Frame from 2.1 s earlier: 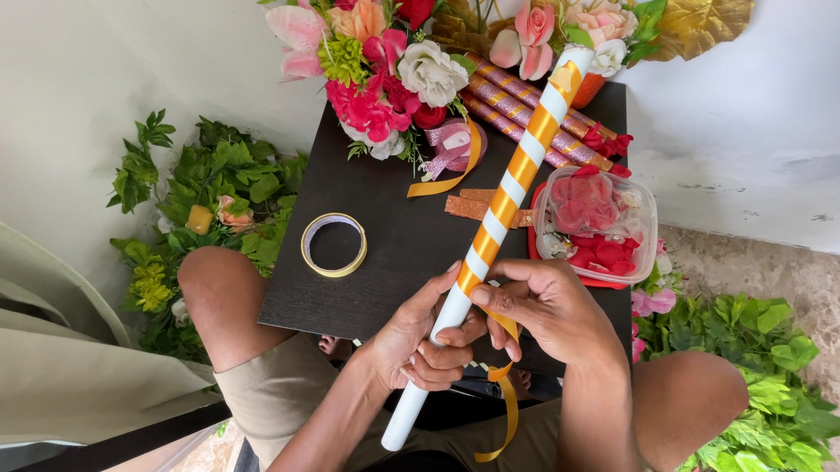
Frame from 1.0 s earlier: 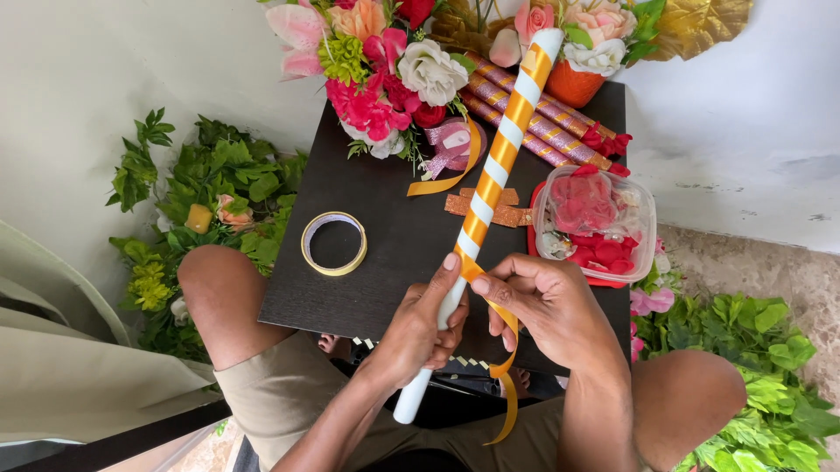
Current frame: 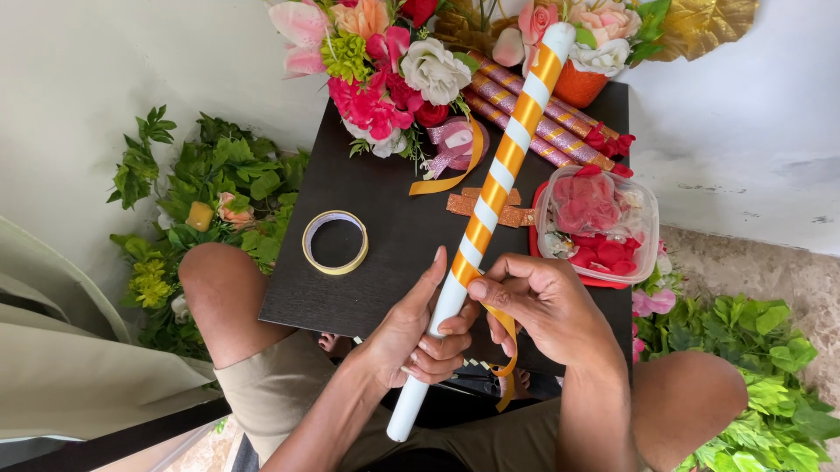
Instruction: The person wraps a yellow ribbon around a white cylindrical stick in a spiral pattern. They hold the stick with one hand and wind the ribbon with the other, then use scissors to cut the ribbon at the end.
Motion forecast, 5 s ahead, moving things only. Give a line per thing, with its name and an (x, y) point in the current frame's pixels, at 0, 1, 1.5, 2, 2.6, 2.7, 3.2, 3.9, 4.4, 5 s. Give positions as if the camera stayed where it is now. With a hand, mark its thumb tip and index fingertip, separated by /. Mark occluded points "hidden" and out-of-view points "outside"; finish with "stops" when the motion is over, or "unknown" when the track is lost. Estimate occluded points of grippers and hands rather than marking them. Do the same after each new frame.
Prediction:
white cylindrical stick: (479, 232) (495, 241) (495, 226) (484, 216) (468, 233) (470, 236) (469, 235) (474, 238) (480, 244) (495, 223)
yellow satin ribbon: (466, 270) (479, 275) (477, 264) (473, 266) (456, 279) (457, 286) (457, 280) (460, 279) (465, 279) (476, 269)
left hand: (442, 246)/(441, 329) (453, 251)/(463, 339) (466, 263)/(472, 330) (459, 256)/(461, 322) (438, 260)/(431, 332) (441, 266)/(429, 341) (441, 261)/(433, 337) (438, 257)/(432, 337) (447, 261)/(436, 338) (463, 263)/(469, 336)
right hand: (473, 288)/(481, 308) (482, 292)/(478, 302) (478, 280)/(473, 284) (477, 283)/(474, 299) (461, 302)/(473, 327) (462, 310)/(469, 333) (465, 301)/(476, 324) (465, 300)/(475, 320) (467, 298)/(455, 305) (474, 283)/(468, 292)

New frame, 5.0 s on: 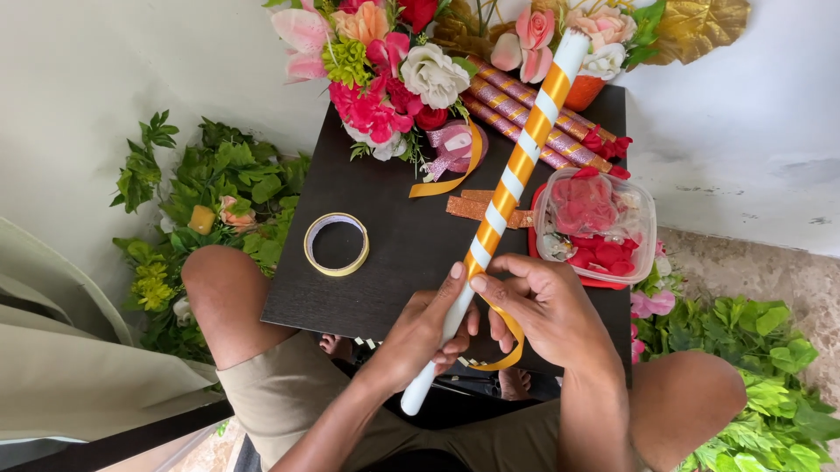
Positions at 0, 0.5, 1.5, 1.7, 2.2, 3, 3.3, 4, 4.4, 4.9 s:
white cylindrical stick: (493, 223) (487, 217) (468, 224) (468, 223) (470, 223) (481, 230) (485, 231) (502, 208) (478, 197) (479, 201)
yellow satin ribbon: (475, 269) (470, 266) (456, 272) (457, 271) (461, 269) (463, 276) (464, 278) (473, 266) (463, 270) (461, 273)
left hand: (462, 263)/(468, 335) (458, 259)/(461, 327) (431, 249)/(433, 325) (433, 248)/(434, 323) (433, 248)/(434, 323) (449, 259)/(434, 332) (452, 261)/(438, 333) (462, 266)/(447, 333) (444, 255)/(437, 324) (441, 253)/(435, 327)
right hand: (473, 283)/(468, 292) (475, 283)/(467, 290) (468, 294)/(467, 315) (469, 293)/(467, 313) (473, 291)/(470, 311) (467, 295)/(452, 288) (468, 297)/(457, 302) (474, 283)/(467, 289) (473, 293)/(485, 316) (469, 294)/(481, 317)

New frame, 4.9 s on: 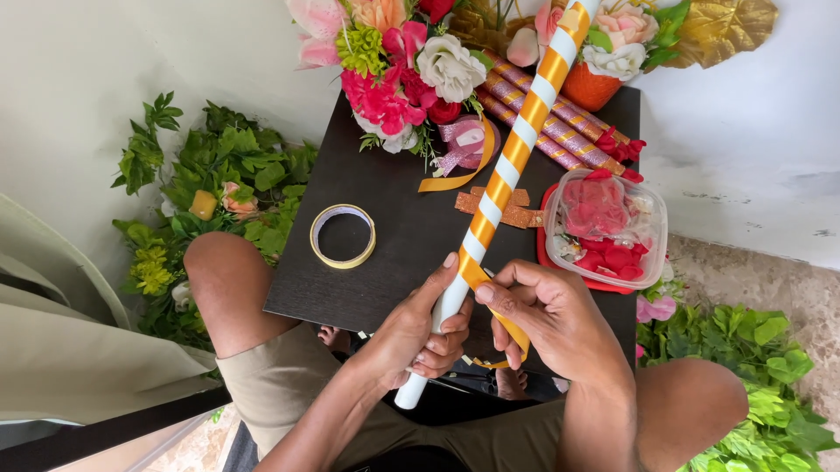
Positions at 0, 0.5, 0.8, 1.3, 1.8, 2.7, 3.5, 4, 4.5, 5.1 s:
white cylindrical stick: (495, 199) (498, 204) (507, 207) (514, 207) (523, 198) (499, 195) (504, 204) (511, 209) (491, 223) (444, 187)
yellow satin ribbon: (472, 271) (474, 272) (476, 273) (478, 276) (485, 271) (472, 274) (471, 277) (471, 283) (465, 284) (428, 274)
left hand: (454, 250)/(444, 325) (461, 253)/(443, 326) (463, 258)/(443, 331) (464, 264)/(445, 333) (470, 259)/(484, 330) (457, 255)/(445, 322) (460, 258)/(446, 329) (463, 267)/(442, 336) (457, 280)/(456, 352) (409, 251)/(406, 321)
right hand: (480, 293)/(491, 317) (479, 291)/(491, 312) (481, 296)/(488, 311) (482, 296)/(470, 298) (490, 288)/(480, 290) (477, 295)/(488, 320) (474, 297)/(484, 321) (473, 303)/(464, 308) (459, 301)/(462, 317) (462, 346)/(483, 363)

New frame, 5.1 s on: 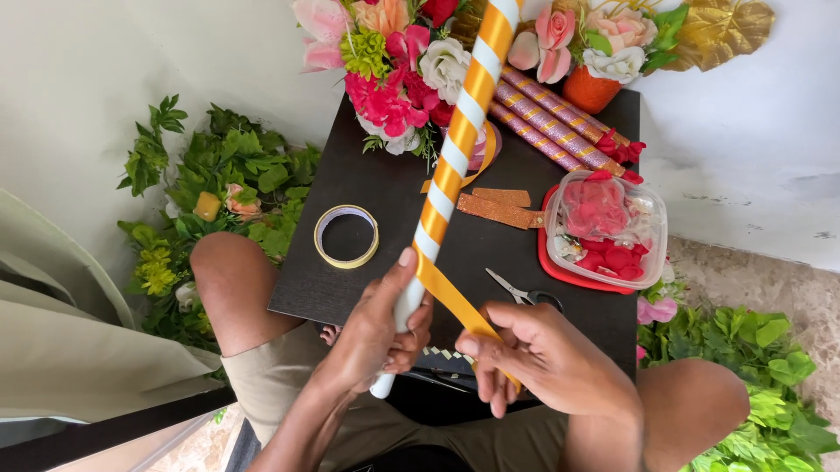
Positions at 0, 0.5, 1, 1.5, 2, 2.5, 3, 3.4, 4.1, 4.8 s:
white cylindrical stick: (446, 187) (542, 174) (546, 178) (537, 183) (532, 188) (537, 187) (549, 192) (550, 187) (542, 186) (517, 176)
yellow satin ribbon: (430, 273) (500, 264) (505, 265) (500, 264) (496, 269) (495, 267) (496, 274) (507, 267) (499, 259) (485, 263)
left hand: (412, 250)/(409, 319) (489, 249)/(464, 322) (495, 251)/(472, 322) (490, 246)/(471, 319) (489, 247)/(469, 320) (473, 242)/(471, 323) (477, 248)/(467, 329) (498, 256)/(492, 328) (489, 260)/(470, 329) (470, 245)/(455, 316)
right hand: (464, 344)/(485, 361) (525, 300)/(506, 296) (515, 287)/(515, 308) (510, 284)/(512, 305) (504, 286)/(510, 305) (504, 284)/(511, 305) (501, 291)/(485, 293) (507, 280)/(494, 287) (500, 276)/(491, 282) (495, 288)/(501, 312)

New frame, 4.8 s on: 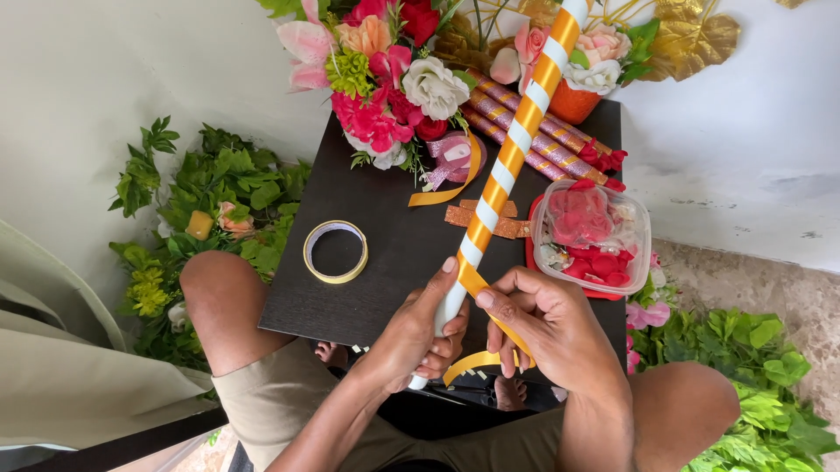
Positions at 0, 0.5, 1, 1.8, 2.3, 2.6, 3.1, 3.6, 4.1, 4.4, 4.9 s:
white cylindrical stick: (497, 187) (499, 192) (512, 196) (541, 185) (525, 178) (495, 171) (494, 175) (509, 177) (522, 181) (537, 183) (544, 179)
yellow satin ribbon: (470, 274) (469, 277) (471, 280) (486, 276) (479, 269) (464, 272) (463, 273) (466, 279) (469, 283) (473, 292) (480, 285)
left hand: (454, 256)/(443, 327) (457, 257)/(444, 332) (460, 262)/(440, 335) (466, 267)/(477, 337) (467, 268)/(457, 335) (444, 253)/(451, 322) (441, 248)/(444, 322) (434, 249)/(441, 333) (447, 255)/(443, 337) (443, 261)/(446, 345) (460, 256)/(456, 346)
right hand: (480, 298)/(488, 322) (479, 297)/(488, 319) (480, 299)/(484, 314) (490, 291)/(482, 304) (478, 288)/(469, 289) (482, 296)/(473, 309) (479, 296)/(474, 316) (477, 299)/(486, 320) (478, 301)/(484, 314) (479, 313)/(466, 310) (486, 303)/(477, 304)

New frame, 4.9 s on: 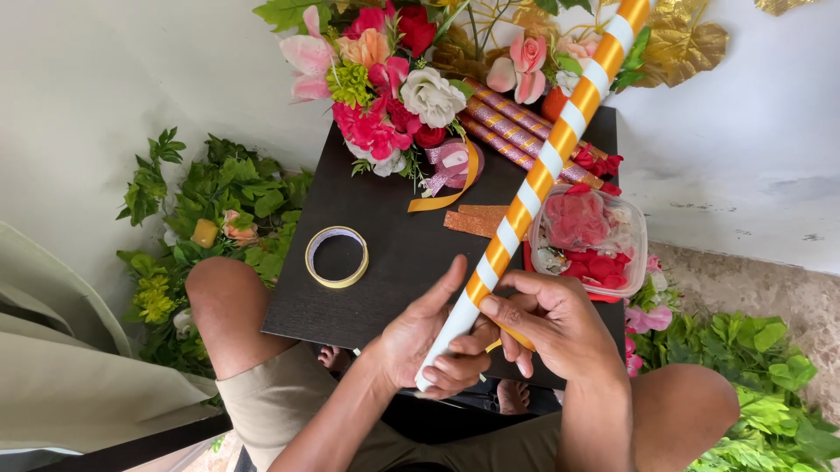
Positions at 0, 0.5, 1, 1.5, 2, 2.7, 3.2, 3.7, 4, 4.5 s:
white cylindrical stick: (538, 184) (510, 175) (501, 173) (492, 170) (492, 174) (512, 181) (519, 185) (513, 173) (514, 173) (490, 173)
yellow satin ribbon: (478, 287) (471, 280) (470, 276) (463, 277) (463, 277) (470, 282) (476, 282) (474, 276) (476, 274) (465, 277)
left hand: (457, 259)/(454, 348) (454, 275)/(473, 339) (455, 271)/(449, 333) (446, 260)/(441, 326) (447, 255)/(444, 324) (444, 257)/(445, 335) (457, 260)/(463, 339) (460, 269)/(476, 333) (462, 268)/(471, 332) (448, 252)/(459, 317)
right hand: (484, 305)/(475, 306) (473, 293)/(468, 300) (470, 289)/(464, 292) (473, 296)/(476, 317) (474, 292)/(479, 314) (477, 299)/(468, 286) (482, 297)/(472, 299) (476, 288)/(469, 285) (476, 287)/(469, 283) (476, 293)/(472, 296)

